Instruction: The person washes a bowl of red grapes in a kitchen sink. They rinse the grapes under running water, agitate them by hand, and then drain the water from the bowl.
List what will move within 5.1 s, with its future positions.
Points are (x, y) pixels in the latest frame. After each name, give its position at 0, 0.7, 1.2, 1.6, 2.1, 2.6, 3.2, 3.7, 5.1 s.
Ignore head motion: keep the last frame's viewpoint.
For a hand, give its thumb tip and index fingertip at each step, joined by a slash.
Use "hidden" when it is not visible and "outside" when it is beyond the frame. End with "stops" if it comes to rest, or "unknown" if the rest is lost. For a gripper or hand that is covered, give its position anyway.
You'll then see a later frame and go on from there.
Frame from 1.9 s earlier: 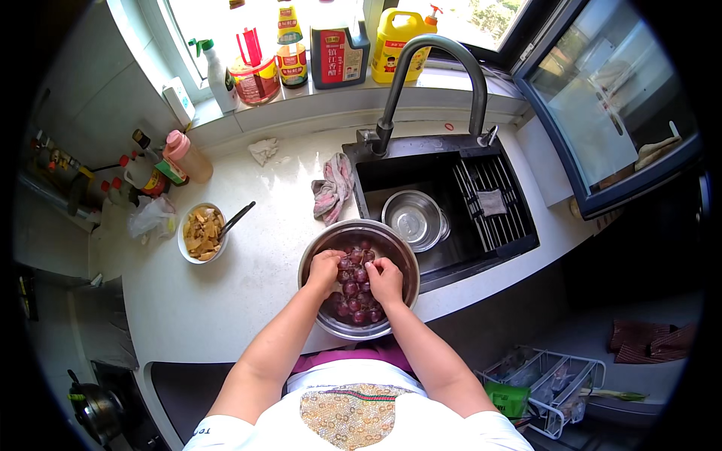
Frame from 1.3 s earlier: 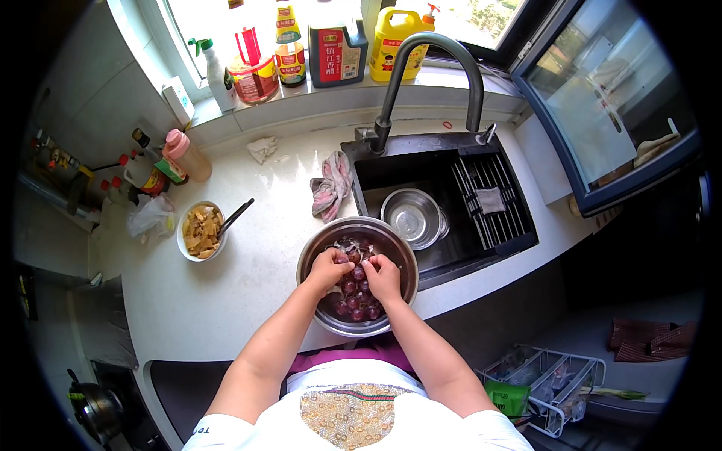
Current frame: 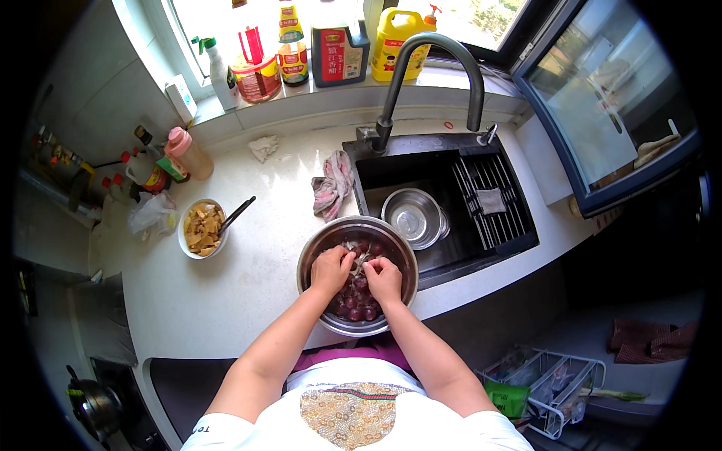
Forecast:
right hand: (365, 263)/(369, 266) (358, 258)/(368, 258) (362, 255)/(364, 253) (365, 256)/(367, 255) (361, 262)/(364, 254) (354, 260)/(358, 248) (356, 275)/(357, 267) (351, 273)/(353, 270) (354, 275)/(354, 273)

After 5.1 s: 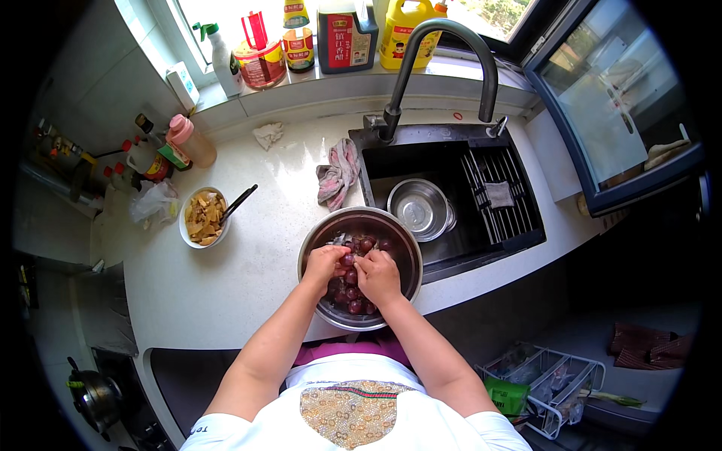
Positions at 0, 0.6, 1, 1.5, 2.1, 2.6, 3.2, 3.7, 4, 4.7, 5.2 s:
left hand: (347, 252)/(349, 250) (354, 254)/(354, 246) (348, 247)/(348, 255) (350, 251)/(352, 254) (347, 255)/(350, 253) (347, 253)/(350, 253) (346, 254)/(350, 254) (347, 253)/(349, 250) (347, 254)/(349, 249) (339, 264)/(333, 250) (355, 259)/(353, 257)
right hand: (357, 265)/(357, 264) (361, 262)/(361, 256) (356, 265)/(359, 251) (357, 265)/(360, 250) (359, 265)/(359, 250) (358, 266)/(359, 250) (356, 268)/(354, 253) (353, 262)/(353, 253) (355, 260)/(353, 252) (354, 267)/(354, 255) (360, 261)/(363, 256)

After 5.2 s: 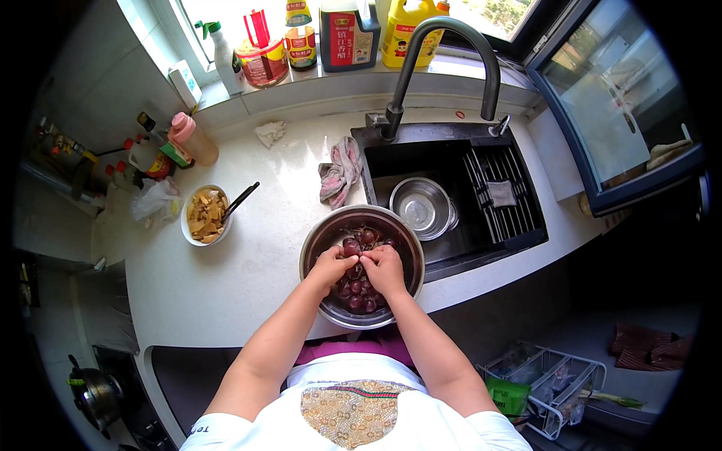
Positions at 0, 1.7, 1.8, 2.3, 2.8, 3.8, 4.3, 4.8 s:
left hand: (357, 257)/(355, 255) (353, 257)/(354, 251) (354, 260)/(354, 253) (353, 262)/(353, 255) (354, 281)/(343, 267) (350, 264)/(345, 268) (350, 281)/(343, 256) (347, 277)/(351, 269)
right hand: (362, 259)/(364, 254) (361, 263)/(364, 260) (360, 263)/(364, 260) (357, 265)/(362, 263) (359, 267)/(362, 261) (352, 280)/(355, 271) (358, 269)/(363, 266) (351, 286)/(354, 278)

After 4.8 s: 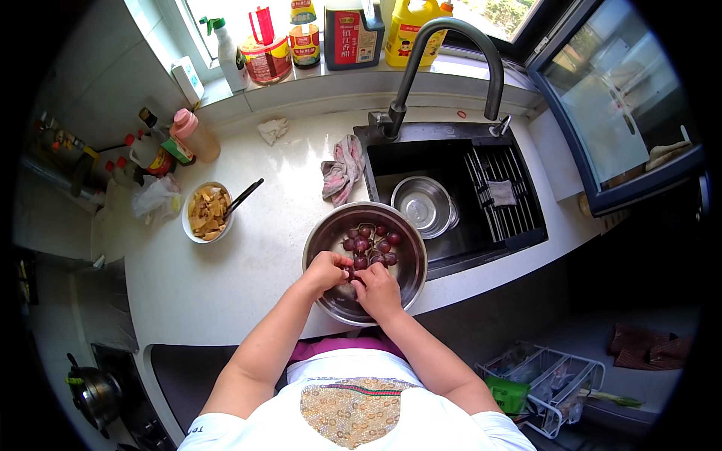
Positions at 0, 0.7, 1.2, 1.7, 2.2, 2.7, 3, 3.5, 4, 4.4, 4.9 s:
bunch of red grapes: (363, 257) (366, 265) (361, 264) (362, 266) (364, 266) (366, 267) stops
left hand: (349, 275)/(352, 267) (351, 268)/(345, 254) (357, 271)/(343, 254) (355, 268)/(355, 264) (356, 266)/(340, 252) (368, 257)/(366, 251) (355, 252)/(354, 250) (354, 255)/(354, 251) (361, 259)/(362, 256) stops
right hand: (353, 284)/(356, 276) (382, 273)/(387, 266) (364, 276)/(373, 264) (374, 269)/(382, 263) (371, 264)/(372, 262) (378, 262)/(376, 251) (376, 255)/(366, 250) (371, 251)/(364, 254) (372, 256)/(367, 253) (375, 254)/(370, 251) (374, 254)/(372, 248)

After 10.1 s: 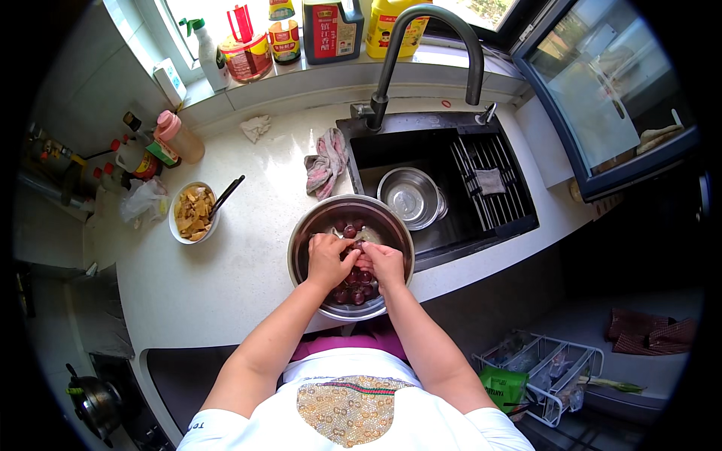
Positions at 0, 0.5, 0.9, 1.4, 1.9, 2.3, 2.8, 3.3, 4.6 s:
left hand: (357, 253)/(351, 243) (356, 253)/(353, 245) (347, 248)/(349, 244) (351, 251)/(350, 245) (353, 253)/(352, 250) (352, 253)/(352, 248) (353, 255)/(353, 251) (349, 252)/(351, 247) (349, 263)/(344, 258)
right hand: (366, 247)/(360, 243) (367, 247)/(363, 241) (361, 258)/(367, 246) (353, 250)/(353, 254) (360, 252)/(355, 251) (362, 248)/(360, 252) (359, 252)/(357, 257) (361, 251)/(363, 259) (356, 257)/(352, 254)

